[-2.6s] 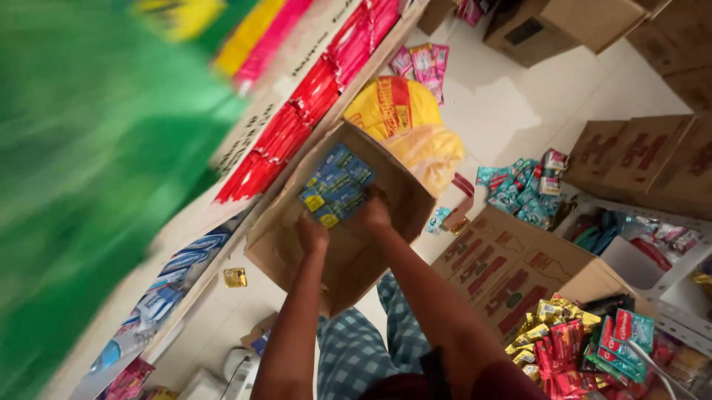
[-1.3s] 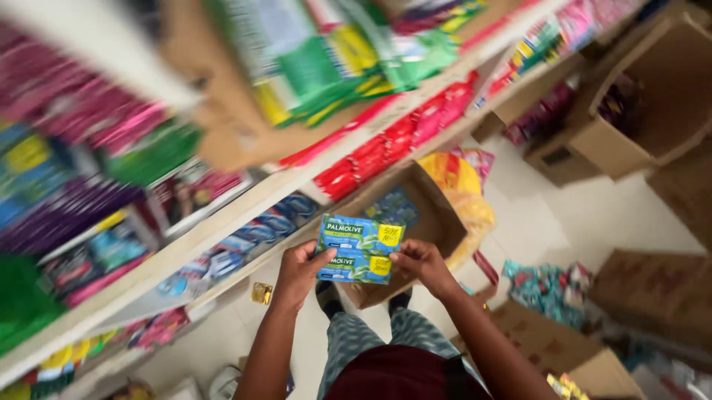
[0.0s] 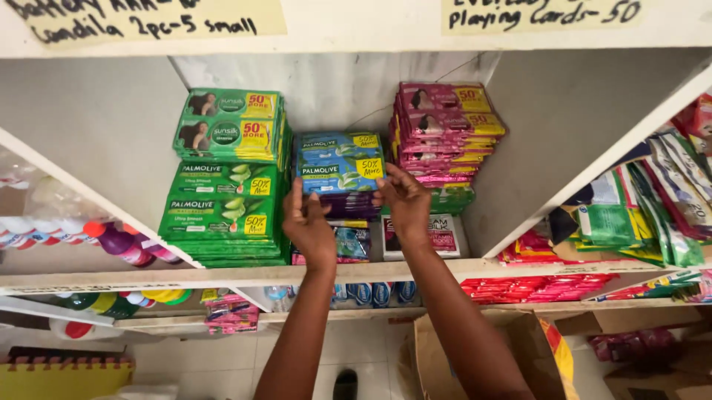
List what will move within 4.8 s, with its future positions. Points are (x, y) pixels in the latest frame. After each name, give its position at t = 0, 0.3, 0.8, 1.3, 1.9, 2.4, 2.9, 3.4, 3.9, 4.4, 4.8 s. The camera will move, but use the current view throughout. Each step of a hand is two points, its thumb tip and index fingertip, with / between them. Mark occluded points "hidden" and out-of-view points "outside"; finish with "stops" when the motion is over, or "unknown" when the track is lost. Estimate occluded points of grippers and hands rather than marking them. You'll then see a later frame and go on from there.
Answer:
blue Palmolive sachet pack: (340, 162) (339, 158) (338, 158) (322, 158) (322, 158) (322, 158) (322, 158) (322, 158) (322, 158) (322, 158) hidden
blue Palmolive sachet pack: hidden hidden hidden (473, 342) (473, 342) (461, 345) (469, 349) (483, 366) (428, 369) (353, 240) (316, 146)
open cardboard box: (484, 356) (484, 356) (484, 356) (484, 356) (494, 360) (503, 364) (497, 372) (474, 360) stops
left hand: (314, 195)/(300, 179) (324, 191)/(301, 170) (334, 188)/(294, 169) (418, 303)/(410, 281) (482, 361)/(484, 339) (492, 357)/(502, 352) (487, 354)/(491, 350) (487, 360)/(483, 350) (403, 372)/(399, 346) (327, 288)/(300, 239) (279, 172)/(278, 147)
right hand: (379, 180)/(384, 165) (376, 180)/(382, 166) (375, 177)/(384, 163) (427, 324)/(430, 319) outside outside outside (506, 399)/(524, 391) (483, 387)/(479, 378) (417, 261)/(414, 235) (356, 170)/(362, 149)

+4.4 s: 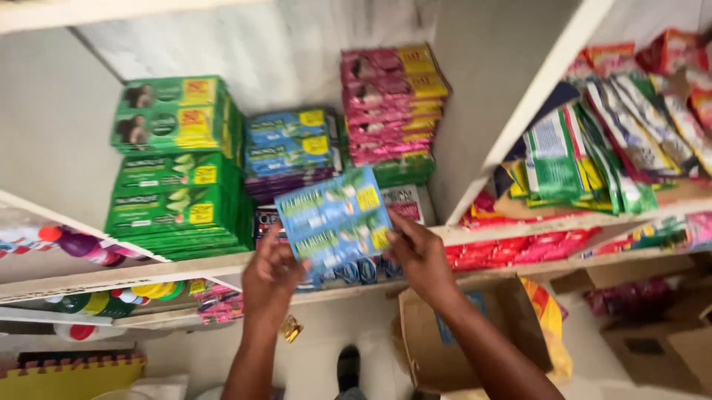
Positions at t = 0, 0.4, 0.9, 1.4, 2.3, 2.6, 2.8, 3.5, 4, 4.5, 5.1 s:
blue Palmolive sachet pack: (335, 221) (288, 134) (288, 132) (289, 132) hidden hidden hidden hidden hidden hidden hidden
blue Palmolive sachet pack: hidden hidden hidden hidden (476, 316) (476, 316) (476, 316) (472, 309) (472, 316) (484, 311) (476, 342)
open cardboard box: (473, 333) (473, 333) (473, 333) (473, 333) (470, 333) (446, 334) (451, 332) (467, 327) (470, 331) (474, 326) (469, 334)
left hand: (312, 268)/(282, 225) (252, 164)/(247, 140) (262, 159)/(262, 158) (265, 169)/(266, 159) (461, 343)/(466, 320) (454, 336)/(459, 323) (464, 317)/(469, 311) (477, 311)/(488, 304) (477, 306)/(478, 303) (469, 306)/(469, 305) (448, 336)/(446, 331)
right hand: (392, 234)/(389, 210) (327, 153)/(331, 133) (314, 147)/(326, 135) (320, 148)/(329, 134) (445, 366)/(443, 353) (452, 375)/(455, 368) (467, 377)/(468, 368) (498, 367)/(495, 360) (499, 367)/(495, 362) (504, 364)/(503, 357) (481, 361)/(473, 349)

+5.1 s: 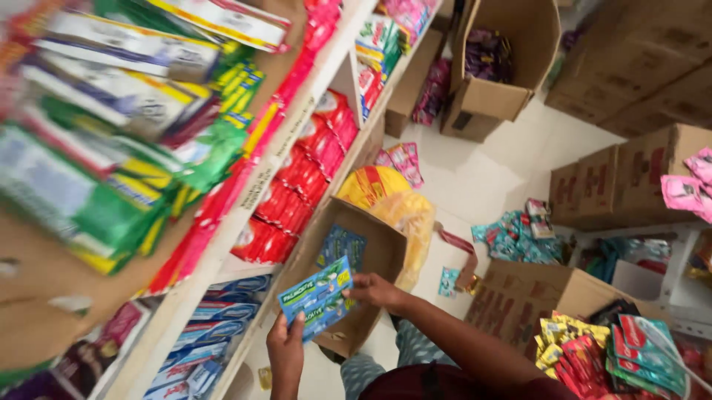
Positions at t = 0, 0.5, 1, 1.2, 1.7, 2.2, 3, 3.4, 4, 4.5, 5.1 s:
blue Palmolive sachet pack: (318, 298) (286, 349) outside outside outside outside outside stops
blue Palmolive sachet pack: hidden hidden hidden hidden hidden hidden hidden (331, 268) (338, 257) (339, 261) (346, 289)
left hand: (301, 315)/(301, 308) (287, 378)/(268, 344) outside outside outside outside outside (316, 331)/(312, 326) (347, 257)/(346, 245) (344, 251)/(344, 242) (330, 291)/(327, 281)
right hand: (344, 295)/(337, 289) (316, 355)/(303, 344) outside outside outside outside (225, 385)/(218, 375) (343, 349)/(356, 345) (377, 320)/(392, 329) (386, 319)/(396, 327) (389, 283)/(389, 274)

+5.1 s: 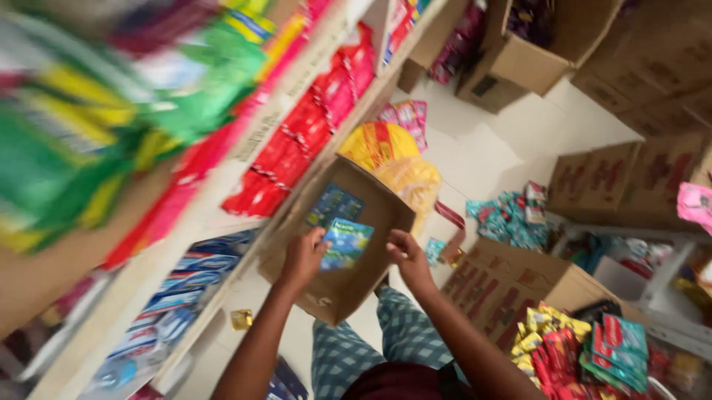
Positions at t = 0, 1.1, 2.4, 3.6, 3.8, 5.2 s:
blue Palmolive sachet pack: (344, 244) (141, 364) outside outside stops
blue Palmolive sachet pack: hidden hidden hidden (346, 230) (346, 230) (365, 241)
left hand: (327, 245)/(325, 235) outside outside outside (240, 332)/(243, 314) (358, 233)/(375, 212)
right hand: (389, 246)/(389, 237) (151, 357)/(140, 344) outside (255, 378)/(228, 373) (327, 334)/(319, 327) unknown

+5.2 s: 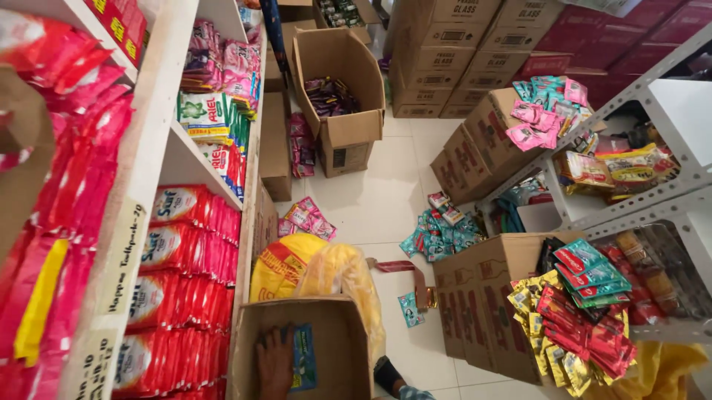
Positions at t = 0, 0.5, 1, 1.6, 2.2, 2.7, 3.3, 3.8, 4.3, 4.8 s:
blue Palmolive sachet pack: (294, 358) outside outside outside hidden hidden hidden hidden hidden hidden
blue Palmolive sachet pack: hidden hidden hidden hidden hidden hidden hidden hidden outside (263, 383)
open cardboard box: hidden (302, 366) (269, 399) (269, 399) (269, 399) (269, 399) (269, 399) (269, 399) (269, 399) outside

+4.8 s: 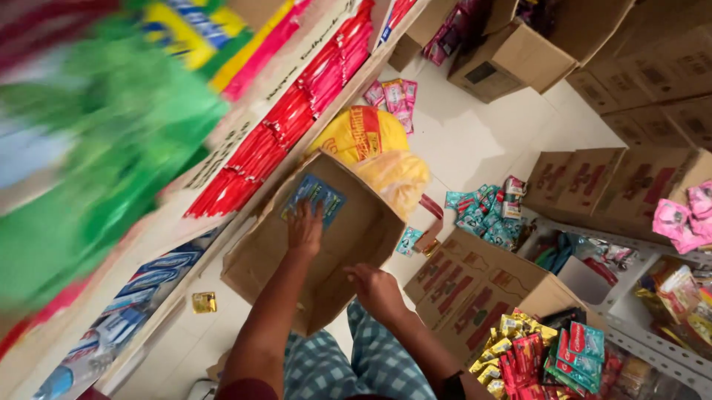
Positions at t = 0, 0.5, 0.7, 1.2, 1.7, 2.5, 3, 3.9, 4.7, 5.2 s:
blue Palmolive sachet pack: (313, 201) (315, 209) (315, 213) (320, 222) (323, 246) (138, 370) outside outside outside hidden
open cardboard box: (314, 242) (314, 248) (316, 251) (326, 241) (318, 234) (318, 234) (318, 234) (318, 234) (318, 234) (332, 249)
left hand: (318, 225)/(317, 201) (326, 209)/(343, 191) (326, 207)/(342, 189) (318, 215)/(318, 212) (302, 247)/(303, 242) outside/(99, 386) outside outside (79, 376)/(63, 355) (318, 269)/(314, 248)
right hand: (351, 279)/(347, 270) (358, 278)/(352, 269) (357, 278)/(351, 270) (361, 271)/(356, 264) (363, 255)/(360, 243) (217, 333)/(190, 300) outside outside (217, 322)/(218, 315) (328, 306)/(340, 304)

